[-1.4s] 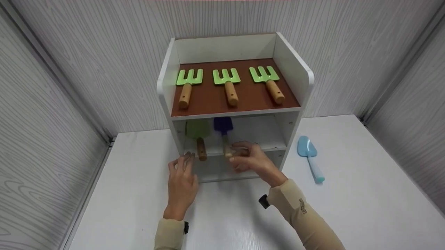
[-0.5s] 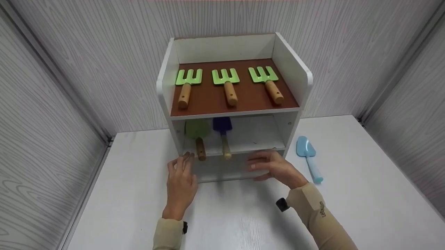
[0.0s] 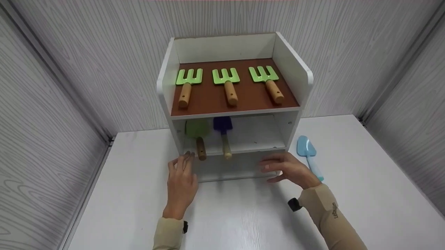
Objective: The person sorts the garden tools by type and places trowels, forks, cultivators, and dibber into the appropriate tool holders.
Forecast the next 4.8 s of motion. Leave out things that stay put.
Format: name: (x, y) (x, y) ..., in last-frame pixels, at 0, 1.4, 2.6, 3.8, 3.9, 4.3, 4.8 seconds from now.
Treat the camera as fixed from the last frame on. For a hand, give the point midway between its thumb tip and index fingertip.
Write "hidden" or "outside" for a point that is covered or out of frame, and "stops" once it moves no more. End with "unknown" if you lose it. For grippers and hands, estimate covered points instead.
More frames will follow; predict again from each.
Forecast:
right hand: (261, 160) (290, 160) (309, 154) (319, 157) (318, 158) (314, 159) (309, 164)

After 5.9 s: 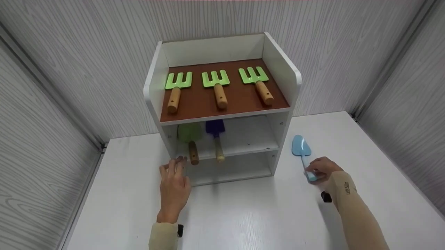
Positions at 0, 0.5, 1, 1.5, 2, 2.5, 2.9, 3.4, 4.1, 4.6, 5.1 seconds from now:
light blue plastic trowel: (303, 158) (308, 158) (308, 159) (303, 156) (303, 156) (299, 157) (298, 158) (297, 160) (297, 164) (298, 168) (295, 168)
right hand: (306, 164) (310, 165) (310, 162) (305, 161) (304, 162) (299, 165) (300, 166) (298, 168) (297, 173) (297, 177) (295, 179)

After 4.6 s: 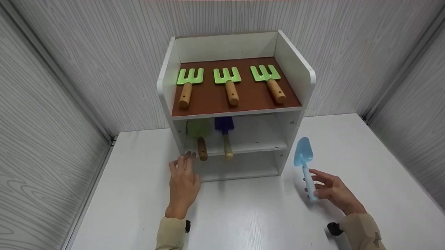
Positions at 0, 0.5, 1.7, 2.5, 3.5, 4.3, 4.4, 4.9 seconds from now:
light blue plastic trowel: (306, 168) (303, 169) (289, 163) (276, 157) (273, 151) (267, 143) (267, 142) (263, 136)
right hand: (305, 177) (303, 179) (292, 174) (282, 169) (280, 164) (275, 150) (275, 150) (269, 149)

